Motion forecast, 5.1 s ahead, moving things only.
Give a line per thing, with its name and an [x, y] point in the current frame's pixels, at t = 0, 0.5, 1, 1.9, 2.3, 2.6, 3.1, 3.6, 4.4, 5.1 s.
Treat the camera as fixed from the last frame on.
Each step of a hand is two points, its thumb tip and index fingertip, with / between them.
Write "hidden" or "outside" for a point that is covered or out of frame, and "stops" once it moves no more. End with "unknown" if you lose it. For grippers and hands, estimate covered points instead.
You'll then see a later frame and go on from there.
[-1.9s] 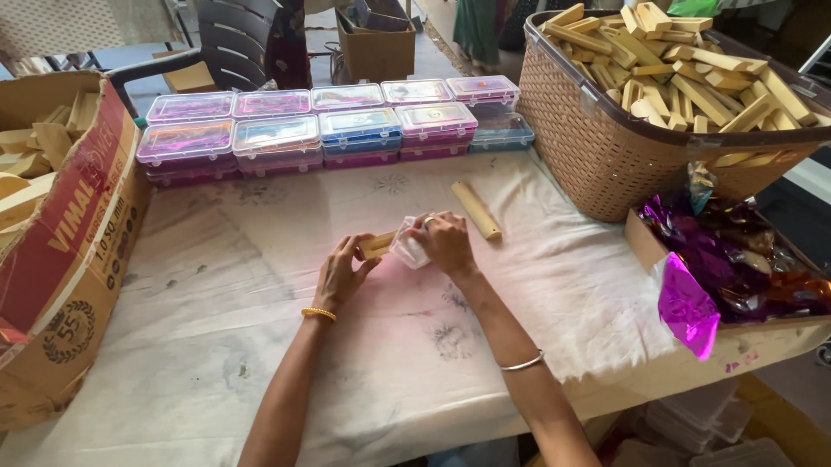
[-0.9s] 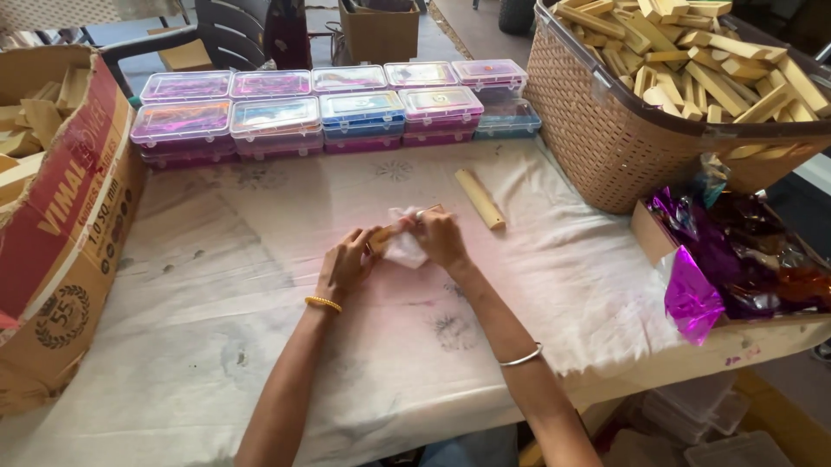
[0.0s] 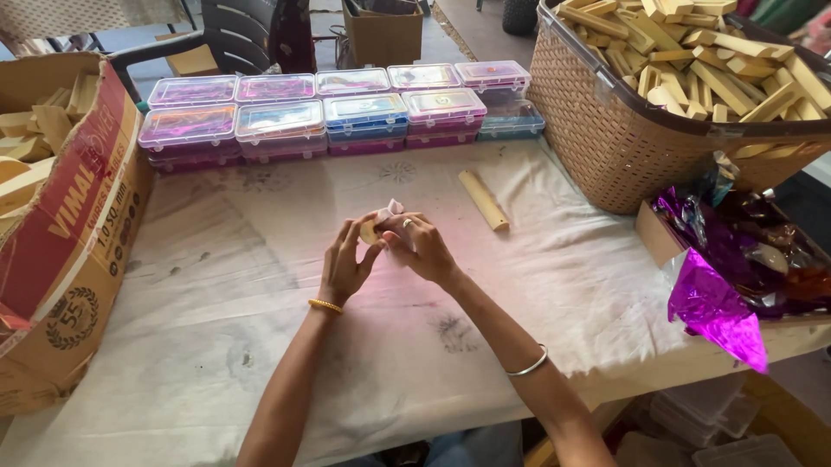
slotted wooden block: [393, 226] [389, 223] [401, 226] [412, 226] [417, 227] [409, 225] [414, 227] [410, 226] [412, 223] [404, 224]
small white cloth: [391, 217] [400, 214] [408, 217] [430, 234] [418, 219] [450, 220] [418, 217] [414, 222] [417, 225] [430, 224]
left hand: [387, 243]/[377, 214] [380, 231]/[377, 213] [386, 237]/[380, 217] [391, 246]/[383, 225] [391, 246]/[387, 216] [381, 237]/[374, 215] [390, 241]/[387, 222] [388, 241]/[385, 222] [383, 235]/[381, 223] [375, 230]/[372, 228]
right hand: [385, 236]/[387, 223] [390, 242]/[397, 219] [392, 237]/[405, 227] [423, 215]/[428, 216] [400, 230]/[392, 210] [440, 213]/[461, 198] [420, 212]/[446, 178] [414, 229]/[420, 213] [408, 225]/[409, 214] [425, 226]/[426, 209]

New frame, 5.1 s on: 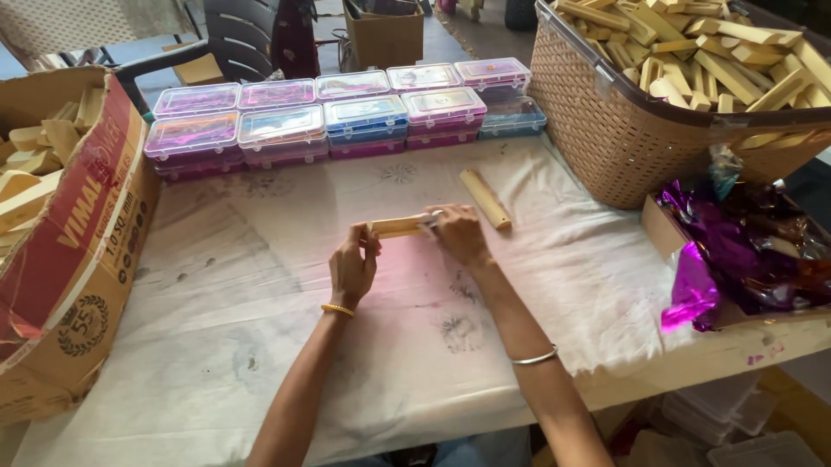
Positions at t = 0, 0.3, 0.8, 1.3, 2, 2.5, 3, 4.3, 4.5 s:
slotted wooden block: [406, 226] [412, 228] [411, 230] [411, 233] [412, 232] [397, 234] [413, 231] [405, 240] [397, 241]
small white cloth: [434, 224] [408, 228] [434, 226] [429, 225] [434, 224] [427, 224] [446, 199] [435, 209] [428, 214]
left hand: [378, 232]/[375, 230] [382, 241]/[375, 238] [381, 239]/[377, 246] [393, 243]/[381, 252] [386, 235]/[381, 249] [368, 226]/[375, 248] [375, 233]/[391, 260] [393, 244]/[385, 250] [401, 258]/[382, 256]
right hand: [429, 227]/[429, 210] [404, 232]/[407, 220] [424, 225]/[433, 215] [421, 229]/[428, 215] [427, 221]/[437, 211] [423, 223]/[428, 213] [464, 190]/[451, 197] [448, 195]/[437, 207] [438, 202]/[433, 217]

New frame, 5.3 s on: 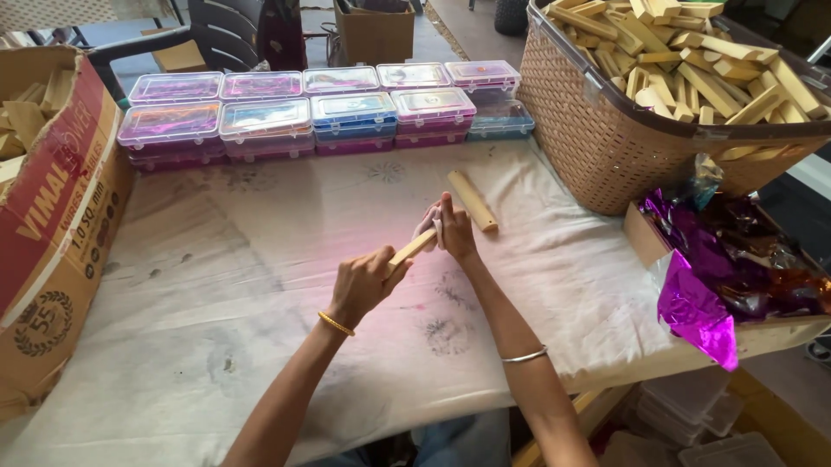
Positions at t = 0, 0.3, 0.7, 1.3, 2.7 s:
slotted wooden block: [406, 250] [357, 235] [352, 220] [403, 254] [382, 253]
small white cloth: [432, 224] [404, 230] [385, 210] [410, 229] [409, 232]
left hand: [409, 261]/[392, 261] [380, 234]/[376, 231] [353, 229]/[360, 233] [410, 260]/[402, 247] [373, 250]/[370, 244]
right hand: [448, 195]/[429, 216] [414, 208]/[397, 224] [378, 234]/[390, 205] [421, 212]/[418, 213] [417, 208]/[406, 229]

